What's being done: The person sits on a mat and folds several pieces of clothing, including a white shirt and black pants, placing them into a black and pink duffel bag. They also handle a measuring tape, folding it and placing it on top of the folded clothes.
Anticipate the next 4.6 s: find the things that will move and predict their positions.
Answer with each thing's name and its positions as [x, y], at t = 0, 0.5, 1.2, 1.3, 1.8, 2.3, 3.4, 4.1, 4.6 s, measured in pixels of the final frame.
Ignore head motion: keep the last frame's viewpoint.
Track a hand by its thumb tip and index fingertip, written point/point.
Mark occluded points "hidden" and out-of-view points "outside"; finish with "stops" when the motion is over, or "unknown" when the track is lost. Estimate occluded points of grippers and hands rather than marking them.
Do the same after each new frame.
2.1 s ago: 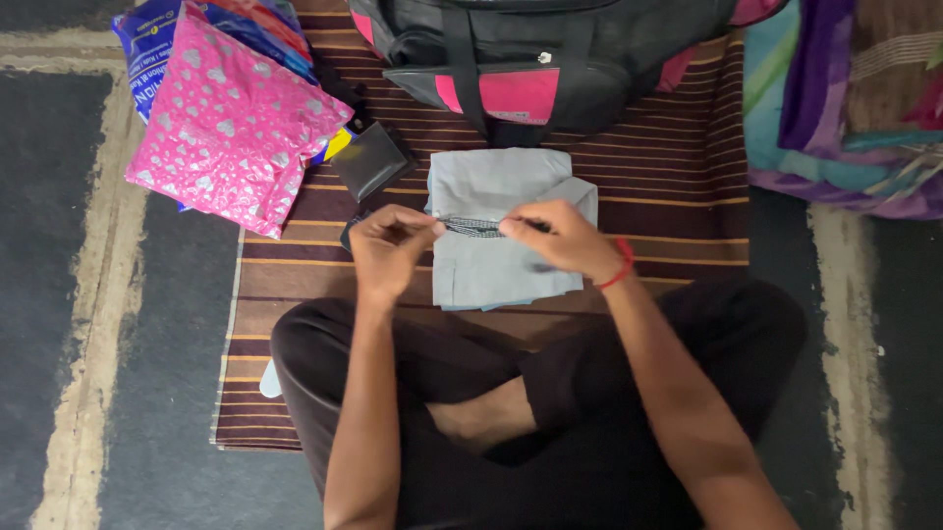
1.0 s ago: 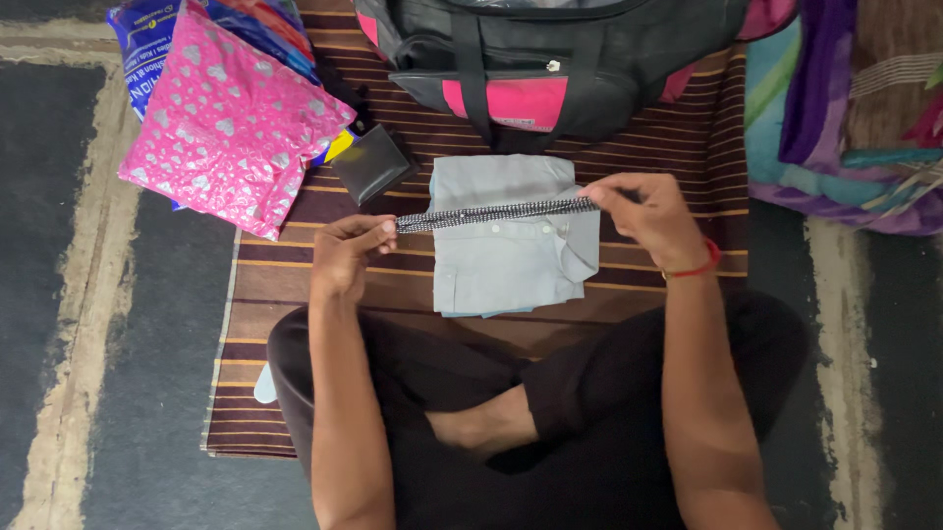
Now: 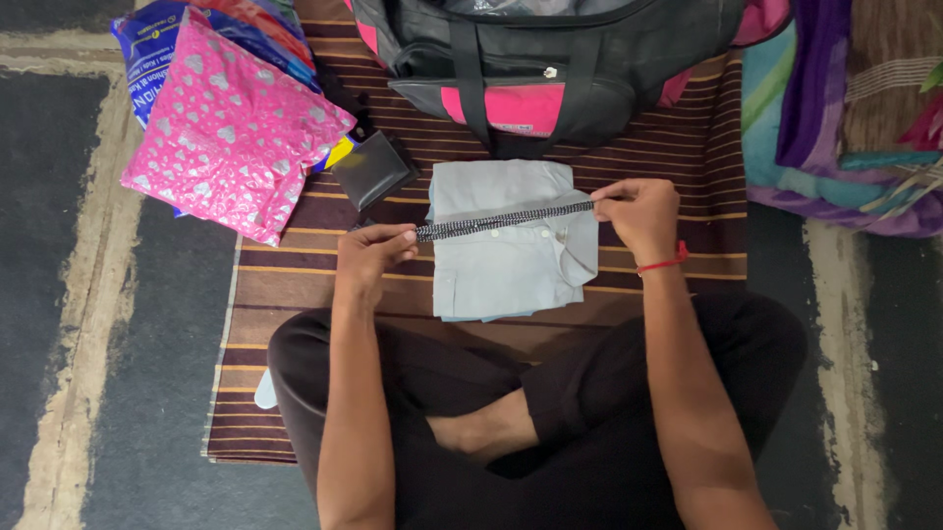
black-and-white patterned measuring tape: [504, 219] [504, 238] [502, 248] [503, 249] [502, 250] [514, 251] [494, 260] [505, 277] [514, 286]
left hand: [410, 233]/[410, 225] [472, 251]/[474, 242] [497, 251]/[495, 238] [499, 251]/[497, 237] [494, 248]/[497, 233] [497, 247]/[495, 235] [473, 238]/[472, 231] [499, 285]/[507, 236] [496, 270]/[492, 272]
right hand: [599, 204]/[595, 194] [537, 238]/[529, 233] [511, 243]/[510, 214] [512, 245]/[512, 216] [513, 251]/[508, 216] [503, 265]/[487, 222] [495, 236]/[492, 264] [498, 258]/[495, 268] [497, 263]/[496, 275]

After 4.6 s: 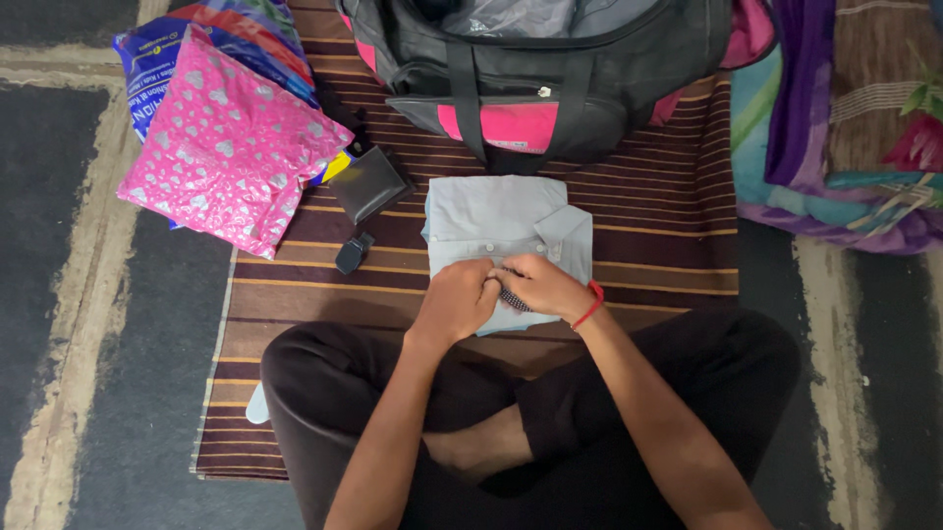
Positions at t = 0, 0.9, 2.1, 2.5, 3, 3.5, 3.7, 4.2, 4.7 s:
black-and-white patterned measuring tape: [510, 296] [484, 277] [474, 256] [458, 260] [466, 254] [473, 244] [473, 244] [479, 244] [477, 252]
left hand: [492, 280]/[488, 282] [457, 264]/[464, 273] [462, 239]/[461, 264] [441, 231]/[446, 266] [444, 247]/[449, 267] [452, 247]/[455, 239] [451, 248]/[457, 238] [445, 247]/[448, 237] [443, 253]/[446, 245]
right hand: [493, 273]/[491, 285] [473, 284]/[475, 280] [475, 264]/[493, 267] [461, 276]/[482, 272] [475, 261]/[482, 257] [507, 252]/[490, 241] [506, 245]/[495, 239] [506, 242]/[502, 227] [505, 248]/[502, 236]

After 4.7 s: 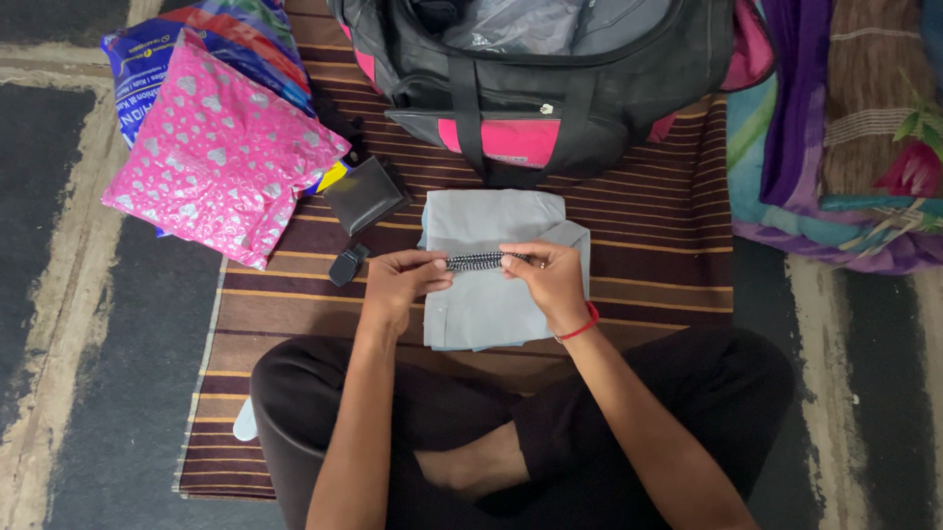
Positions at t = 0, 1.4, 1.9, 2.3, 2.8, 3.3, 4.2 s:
black-and-white patterned measuring tape: [476, 262] [489, 260] [493, 261] [495, 260] [490, 274] [494, 263] [487, 266]
left hand: [442, 262]/[445, 254] [495, 274]/[486, 253] [485, 270]/[480, 257] [484, 271]/[480, 258] [484, 282]/[481, 269] [493, 262]/[486, 241] [482, 256]/[482, 260]
right hand: [505, 259]/[502, 247] [501, 272]/[493, 245] [494, 263]/[486, 242] [499, 261]/[480, 246] [494, 276]/[487, 264] [494, 267]/[493, 258] [499, 263]/[495, 249]

